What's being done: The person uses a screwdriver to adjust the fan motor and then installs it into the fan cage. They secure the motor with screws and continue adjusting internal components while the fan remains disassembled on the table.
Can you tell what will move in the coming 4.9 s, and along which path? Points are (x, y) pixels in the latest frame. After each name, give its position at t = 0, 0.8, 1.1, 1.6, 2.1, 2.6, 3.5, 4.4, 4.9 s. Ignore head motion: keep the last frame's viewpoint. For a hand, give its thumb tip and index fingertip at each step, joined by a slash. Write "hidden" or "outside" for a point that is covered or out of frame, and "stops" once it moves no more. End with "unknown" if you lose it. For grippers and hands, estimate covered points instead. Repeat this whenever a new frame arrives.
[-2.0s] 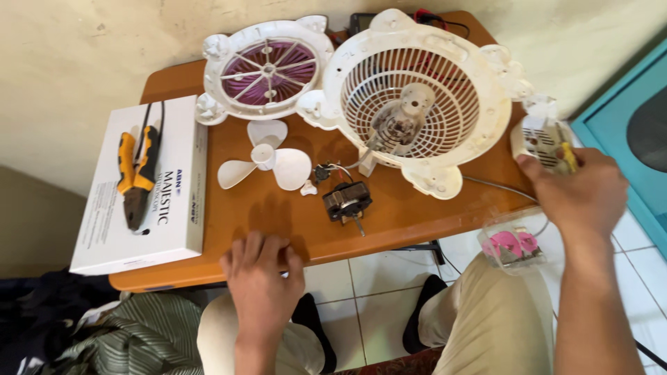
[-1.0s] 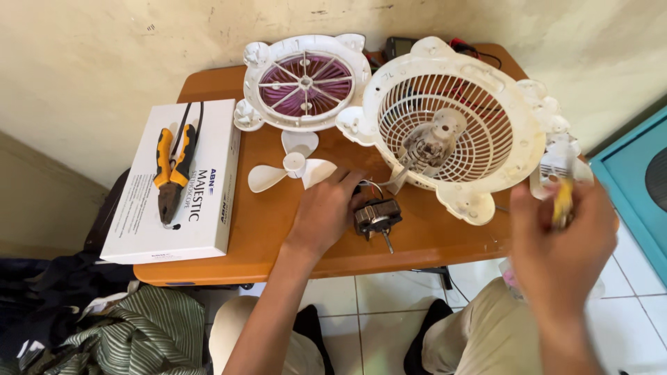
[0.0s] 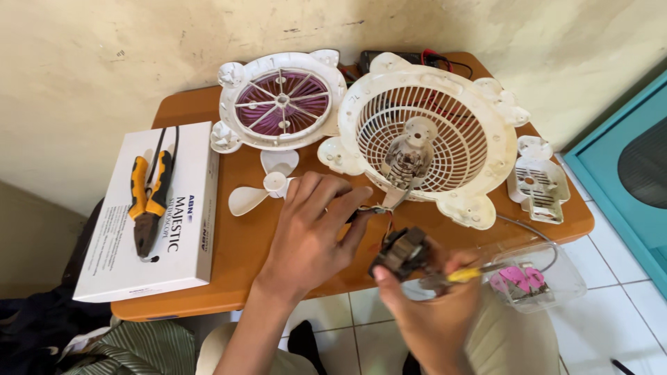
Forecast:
yellow-handled screwdriver: (462, 275) (546, 96) (509, 101) (471, 127) (476, 141) (485, 129) (454, 144) (437, 172) (446, 205)
dark fan motor: (402, 253) (479, 125) (459, 147) (445, 182) (450, 182) (458, 183) (439, 192) (425, 204) (433, 225)
white rear fan cage: (425, 138) (426, 148) (411, 182) (415, 190) (420, 196) (424, 197) (425, 195) (434, 199) (440, 221)
small black wired switch: (356, 214) hidden hidden hidden hidden hidden hidden (387, 232) (387, 232)
left hand: (365, 218)/(367, 190) (366, 179)/(365, 175) (408, 279)/(403, 270) (397, 200)/(405, 131) (396, 185)/(406, 175) (396, 191)/(394, 186) (396, 195)/(405, 197) (363, 192)/(347, 145) (370, 241)/(337, 181)
right hand: (380, 272)/(441, 263) (479, 108)/(513, 102) (452, 153)/(485, 127) (454, 206)/(464, 152) (449, 204)/(458, 161) (465, 190)/(477, 152) (432, 199)/(422, 160) (420, 219)/(438, 177) (435, 247)/(443, 195)

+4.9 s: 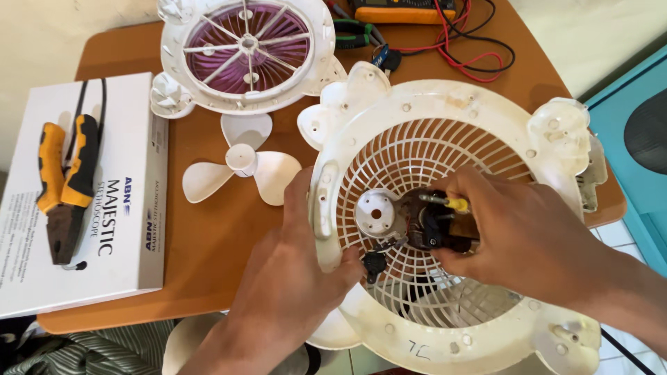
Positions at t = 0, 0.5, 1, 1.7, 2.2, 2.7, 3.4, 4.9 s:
yellow-handled screwdriver: (454, 203) (454, 209) (454, 204) (446, 204) (446, 202) (397, 219) (386, 221) (398, 220)
dark fan motor: (435, 223) (433, 229) (434, 227) (431, 229) (429, 226) (403, 242) stops
white rear fan cage: (446, 224) (451, 231) (445, 232) (450, 229) (459, 228) (457, 251) (437, 249) (427, 241)
small black wired switch: (374, 262) (374, 262) (374, 262) (374, 262) (374, 262) (369, 242) (358, 250) (358, 242)
left hand: (353, 258)/(310, 171) (354, 259)/(302, 177) (374, 262)/(376, 264) (382, 220)/(385, 218) (339, 190)/(343, 132) (335, 241)/(335, 189) (326, 248)/(329, 204) (330, 256)/(333, 213)
right hand: (437, 257)/(452, 189) (445, 262)/(452, 196) (442, 263)/(452, 194) (444, 266)/(456, 200) (438, 248)/(456, 199) (386, 260)/(396, 227) (379, 264)/(381, 223) (387, 242)/(399, 227)

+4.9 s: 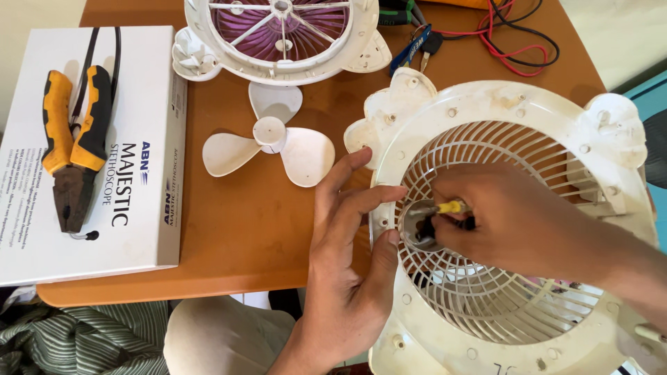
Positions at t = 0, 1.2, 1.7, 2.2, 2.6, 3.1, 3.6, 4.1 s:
yellow-handled screwdriver: (448, 207) (446, 196) (439, 222) (444, 222) (443, 236) (440, 229) (447, 232) (450, 217)
left hand: (387, 240)/(401, 193) (385, 238)/(397, 194) (385, 236)/(396, 196) (388, 237)/(400, 197) (387, 241)/(400, 199) (392, 239)/(398, 199) (392, 233)/(391, 200) (389, 225)/(386, 174)
right hand: (434, 229)/(447, 215) (431, 233)/(449, 208) (430, 250)/(410, 226) (432, 249)/(406, 220) (463, 238)/(410, 226) (445, 240)/(422, 223) (447, 248)/(422, 217) (448, 240)/(415, 212)

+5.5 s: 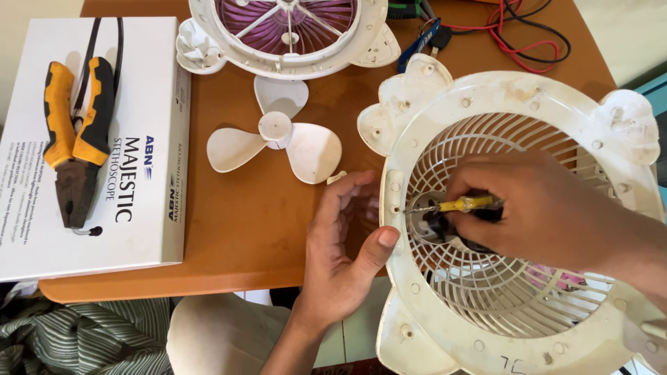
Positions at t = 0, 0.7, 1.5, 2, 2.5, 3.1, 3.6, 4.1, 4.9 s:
yellow-handled screwdriver: (459, 205) (459, 195) (469, 187) (465, 183) (463, 185) (462, 188) (452, 207) (456, 219) (460, 216)
small black wired switch: (438, 222) (449, 218) (459, 206) (443, 208) (445, 206) (432, 205) (424, 211) (428, 212) (432, 208)
right hand: (451, 225)/(451, 200) (460, 212)/(444, 198) (466, 218)/(454, 192) (450, 205)/(452, 200) (451, 205)/(447, 197) (439, 219)/(446, 191) (433, 233)/(424, 198) (436, 240)/(428, 202) (445, 239)/(434, 201)

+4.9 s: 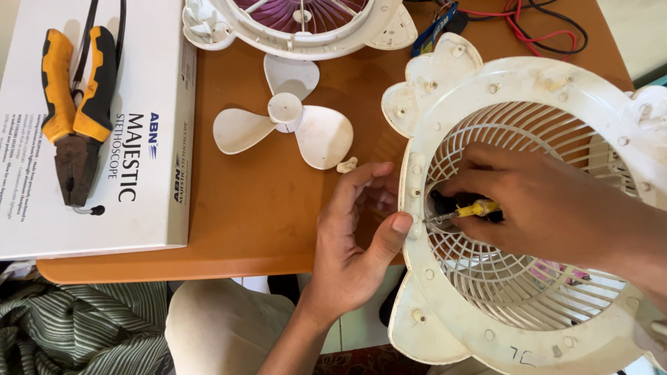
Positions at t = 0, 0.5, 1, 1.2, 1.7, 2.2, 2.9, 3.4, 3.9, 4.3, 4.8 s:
yellow-handled screwdriver: (472, 209) (476, 208) (471, 205) (479, 191) (484, 176) (487, 212) (473, 231) (472, 233) (481, 227) (480, 221) (476, 236)
white rear fan cage: (537, 214) (536, 214) (537, 214) (537, 214) (543, 228) (559, 248) stops
small black wired switch: (443, 201) (443, 200) (440, 199) (451, 204) (461, 206) (452, 221) (449, 231) (457, 231) (465, 247) (463, 241) (468, 244)
left hand: (409, 216)/(388, 167) (410, 217)/(389, 168) (408, 217)/(387, 168) (406, 216)/(386, 167) (425, 232)/(386, 166) (429, 285)/(432, 207) (424, 285)/(430, 207) (424, 287)/(427, 203) (428, 281)/(429, 202) (427, 284)/(427, 202) (426, 285)/(428, 208)
right hand: (455, 233)/(445, 194) (458, 232)/(446, 189) (462, 222)/(447, 193) (482, 214)/(470, 194) (477, 217)/(458, 197) (466, 242)/(460, 214) (469, 254)/(438, 219) (478, 249)/(455, 231) (468, 258)/(447, 225) (471, 264)/(449, 224) (480, 253)/(450, 231)

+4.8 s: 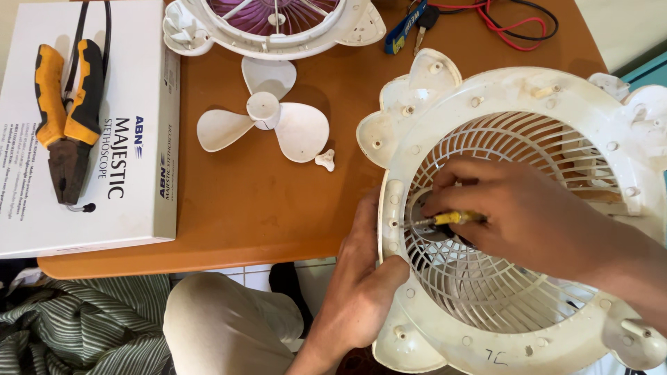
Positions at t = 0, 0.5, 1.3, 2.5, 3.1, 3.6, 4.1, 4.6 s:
yellow-handled screwdriver: (449, 218) (452, 220) (445, 218) (435, 195) (435, 191) (431, 186) (436, 180) (434, 170)
white rear fan cage: (518, 220) (516, 222) (516, 222) (499, 208) (500, 206) stops
small black wired switch: (442, 226) (434, 222) (423, 218) (422, 207) (417, 202) (417, 193) (415, 193) (415, 186)
left hand: (397, 263)/(401, 193) (397, 257)/(400, 192) (398, 262)/(403, 189) (378, 229)/(390, 161) (379, 225)/(390, 159) (378, 227)/(389, 155) (378, 221)/(393, 149) (379, 242)/(342, 159)
right hand: (453, 234)/(425, 215) (448, 248)/(436, 218) (434, 239)/(423, 206) (434, 210)/(418, 192) (421, 223)/(405, 192) (414, 212)/(422, 183) (422, 211)/(405, 162) (423, 207)/(404, 135)

